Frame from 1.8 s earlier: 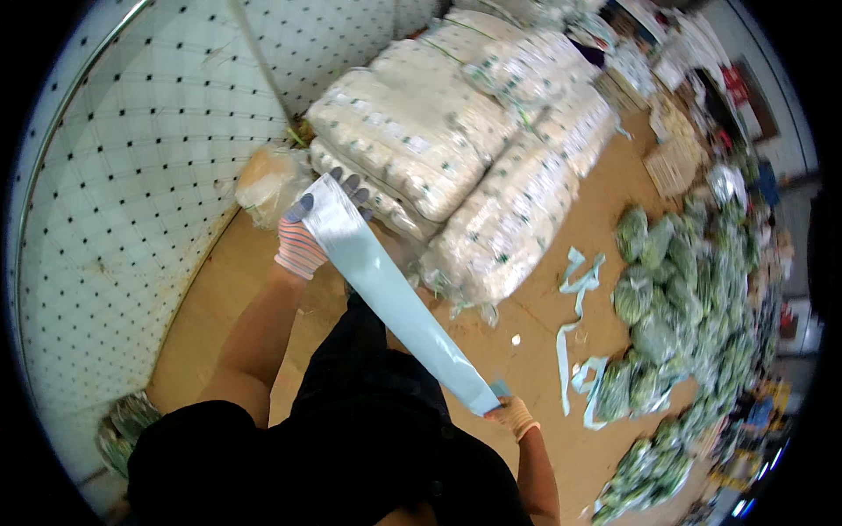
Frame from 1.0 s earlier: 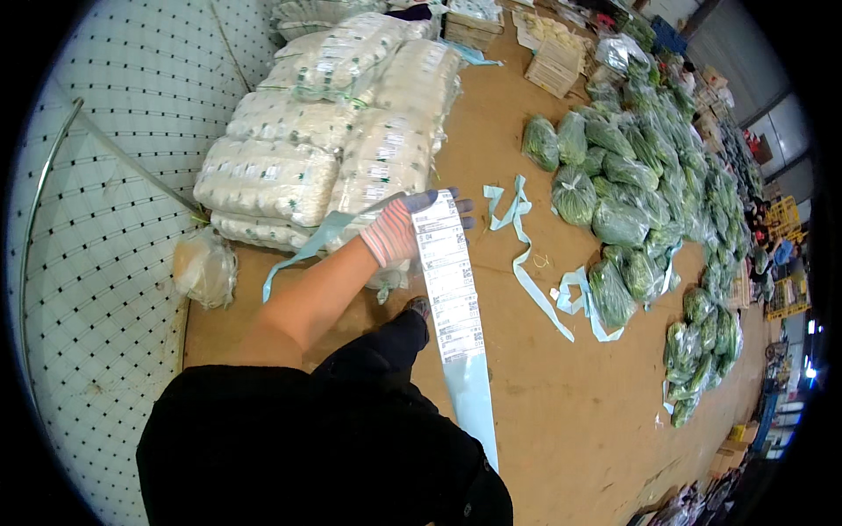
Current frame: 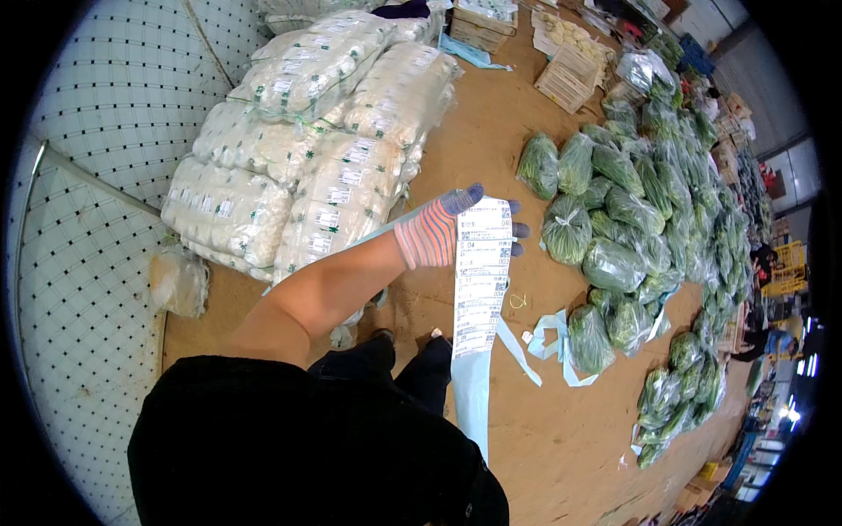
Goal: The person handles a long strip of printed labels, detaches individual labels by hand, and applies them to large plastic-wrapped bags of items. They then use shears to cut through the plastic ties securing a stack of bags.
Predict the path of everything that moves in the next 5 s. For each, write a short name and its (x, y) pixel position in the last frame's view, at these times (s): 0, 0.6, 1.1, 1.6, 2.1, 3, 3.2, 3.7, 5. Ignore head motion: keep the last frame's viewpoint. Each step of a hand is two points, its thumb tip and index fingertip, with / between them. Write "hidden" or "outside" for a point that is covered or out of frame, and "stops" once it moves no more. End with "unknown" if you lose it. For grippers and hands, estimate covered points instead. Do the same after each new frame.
printed label strip with blue backing: (479, 289) (560, 243) (598, 282) (587, 266) (601, 248) (612, 245) (611, 247) (603, 245) (618, 217)
left hand: (480, 188)/(517, 211) (561, 252)/(586, 228) (601, 293)/(608, 283) (582, 290)/(573, 278) (598, 257)/(605, 244) (625, 188)/(634, 219) (621, 186)/(637, 220) (621, 238)/(624, 224) (619, 195)/(624, 205)
right hand: (469, 495)/(472, 495) (553, 380)/(551, 376) (655, 272)/(601, 247) (625, 248)/(622, 230) (624, 252)/(628, 232) (590, 298)/(597, 280) (591, 299)/(597, 282) (583, 301)/(588, 285) (600, 250)/(600, 233)

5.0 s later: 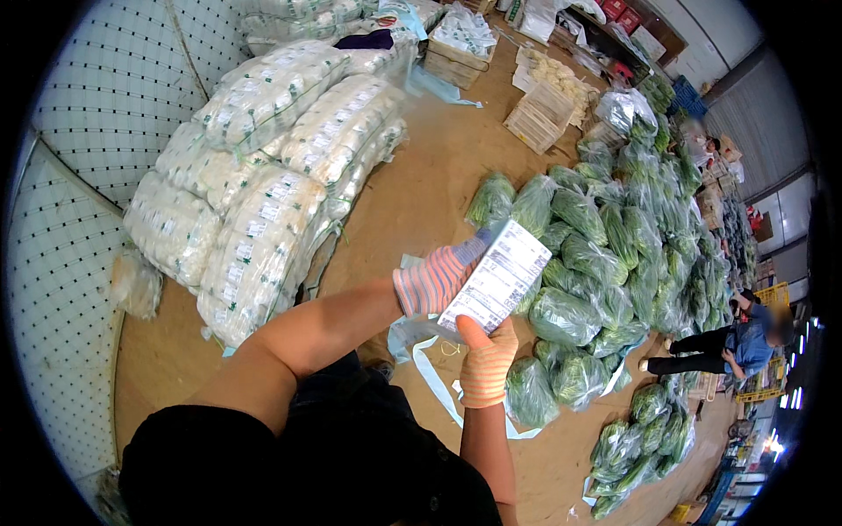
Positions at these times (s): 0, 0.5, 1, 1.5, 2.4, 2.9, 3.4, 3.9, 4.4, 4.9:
printed label strip with blue backing: (497, 279) (514, 291) (494, 324) (494, 323) (486, 334) (477, 332) (418, 264) (376, 172) (322, 89) (356, 76)
left hand: (495, 251)/(513, 263) (480, 324)/(489, 312) (452, 341)/(456, 338) (446, 336)/(453, 335) (377, 361)/(393, 344) (346, 380)/(360, 372) (267, 338)/(278, 326) (216, 262)/(222, 261) (187, 170)/(184, 178) (264, 107)/(258, 106)
right hand: (462, 318)/(475, 296) (498, 316)/(507, 301) (544, 315)/(555, 298) (536, 322)/(559, 299) (574, 319)/(591, 305) (575, 298)/(593, 281) (583, 192)/(593, 188) (562, 95)/(573, 101) (482, 30)/(480, 31) (432, 25)/(434, 25)

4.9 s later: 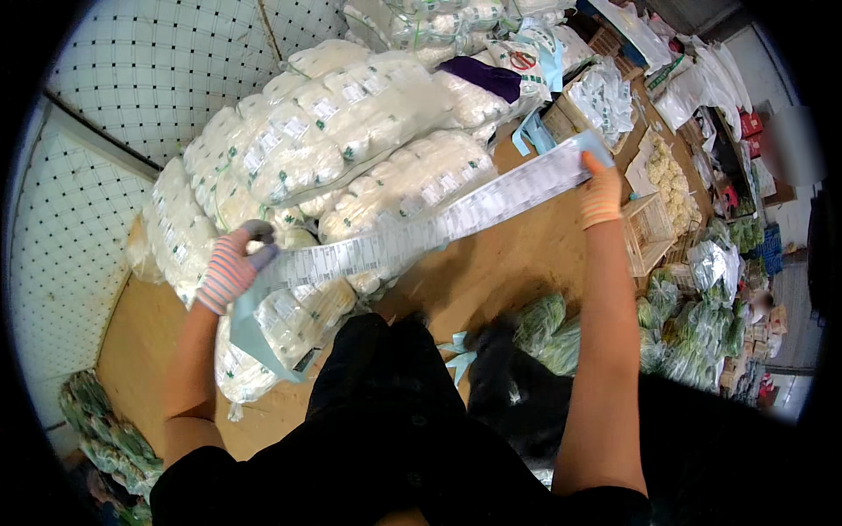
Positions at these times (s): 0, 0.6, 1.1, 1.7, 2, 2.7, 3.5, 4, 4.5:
printed label strip with blue backing: (428, 234) (524, 212) (549, 222) (577, 225) (576, 220) (615, 194) (677, 161) (671, 159) (652, 127)
left hand: (273, 250)/(269, 233) (527, 216)/(519, 204) (475, 186)/(466, 181) (448, 149)/(436, 145) (408, 124)/(397, 126) (424, 58)/(418, 59) (684, 159)/(676, 159) (672, 157)/(666, 159) (652, 124)/(647, 127)
right hand: (584, 153)/(586, 148) (561, 202)/(551, 191) (640, 271)/(635, 260) (649, 274)/(646, 268) (653, 272)/(651, 267) (692, 264)/(693, 265) (684, 168)/(677, 162) (677, 158)/(676, 158) (663, 127)/(660, 128)

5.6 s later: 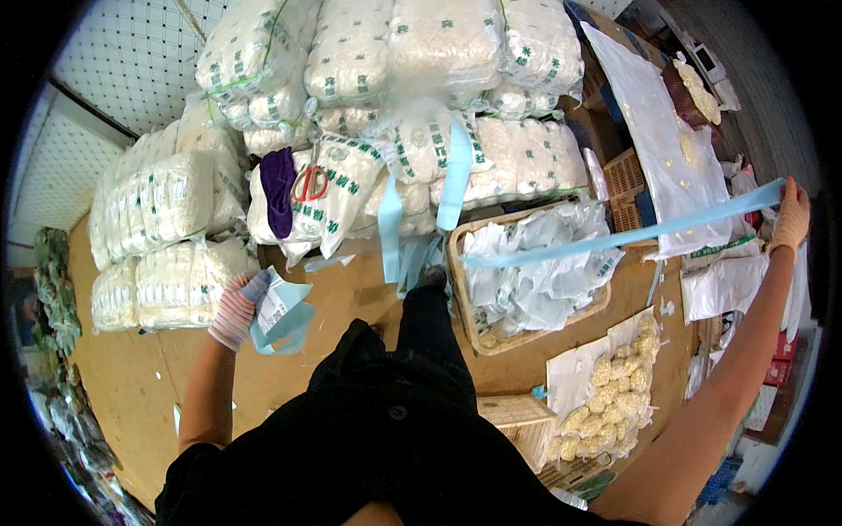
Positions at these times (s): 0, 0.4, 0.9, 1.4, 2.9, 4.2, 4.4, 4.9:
printed label strip with blue backing: (279, 313) (402, 238) (458, 193) (436, 209) (349, 127) hidden hidden hidden
printed label strip with blue backing: (421, 112) (421, 112) (421, 112) (421, 112) (421, 112) (247, 395) (245, 420) (191, 389)
blank blue backing paper piece: (645, 234) (581, 288) (556, 296) (556, 296) (556, 296) hidden hidden hidden
left hand: (267, 275)/(272, 284) (399, 205)/(397, 210) (431, 180)/(425, 174) (423, 188)/(427, 178) (371, 137)/(361, 123) (242, 470)/(243, 472) (266, 512)/(269, 511) (233, 496)/(240, 494)
right hand: (789, 177)/(785, 180) (661, 197)/(672, 185) (479, 201)/(473, 199) (424, 236)/(435, 199) (598, 216)/(595, 215) (217, 215)/(190, 221) (212, 282)/(211, 291) (145, 212)/(138, 224)

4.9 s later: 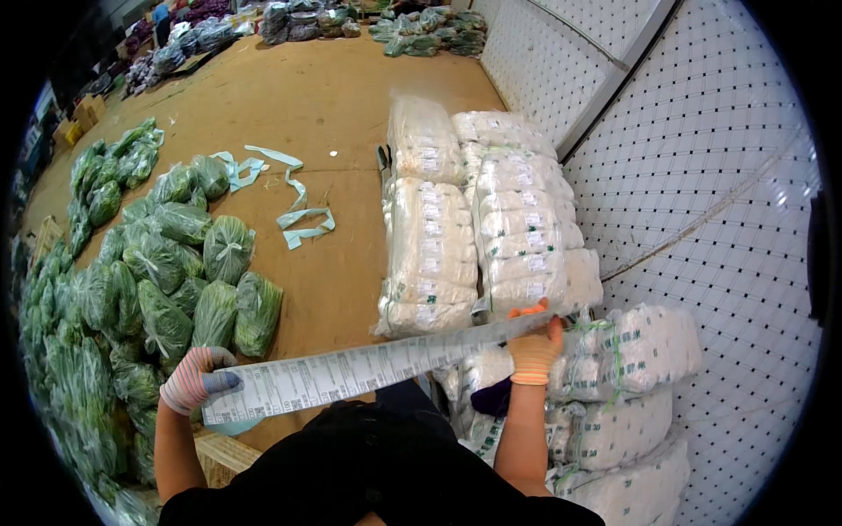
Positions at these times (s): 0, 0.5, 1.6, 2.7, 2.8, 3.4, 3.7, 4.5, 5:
printed label strip with blue backing: (375, 370) (410, 324) (329, 133) (369, 42) (367, 39) (381, 31) (398, 25) (430, 28) (459, 43)
small white printed label: hidden hidden hidden hidden hidden hidden (405, 16) (442, 39) (458, 91)
left hand: (238, 383)/(236, 376) (255, 366)/(248, 360) (289, 134)/(290, 133) (360, 46)/(364, 50) (358, 42)/(361, 46) (376, 29)/(378, 33) (393, 27)/(395, 30) (423, 31)/(425, 32) (463, 40)/(463, 43)
right hand: (554, 320)/(544, 304) (542, 271)/(528, 267) (365, 130)/(368, 132) (376, 44)/(373, 47) (375, 38)/(373, 40) (387, 33)/(386, 35) (405, 25)/(410, 25) (443, 48)/(440, 51) (454, 98)/(452, 104)

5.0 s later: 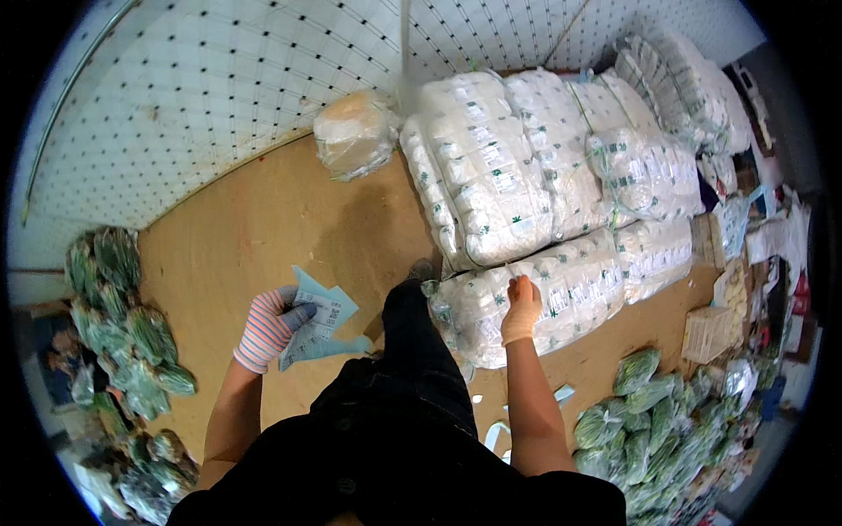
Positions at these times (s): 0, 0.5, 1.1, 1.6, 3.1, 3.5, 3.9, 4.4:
printed label strip with blue backing: (318, 318) (386, 254) (411, 243) (443, 217) (446, 217) (415, 243) stops
small white printed label: (517, 274) (512, 214) stops
small white printed label: hidden hidden hidden hidden (485, 233) (523, 244) (516, 237) (511, 240)
left hand: (314, 312)/(320, 307) (375, 257)/(375, 257) (408, 253)/(402, 254) (440, 222)/(436, 222) (429, 233)/(430, 225) (400, 256)/(404, 245) (404, 259)/(403, 250) (414, 258)/(407, 252)
right hand: (525, 278)/(521, 277) (516, 222)/(515, 219) (510, 226)/(510, 216) (474, 233)/(472, 229) (503, 236)/(498, 237) (522, 250)/(518, 250) (513, 244)/(512, 244) (491, 254)/(491, 244)

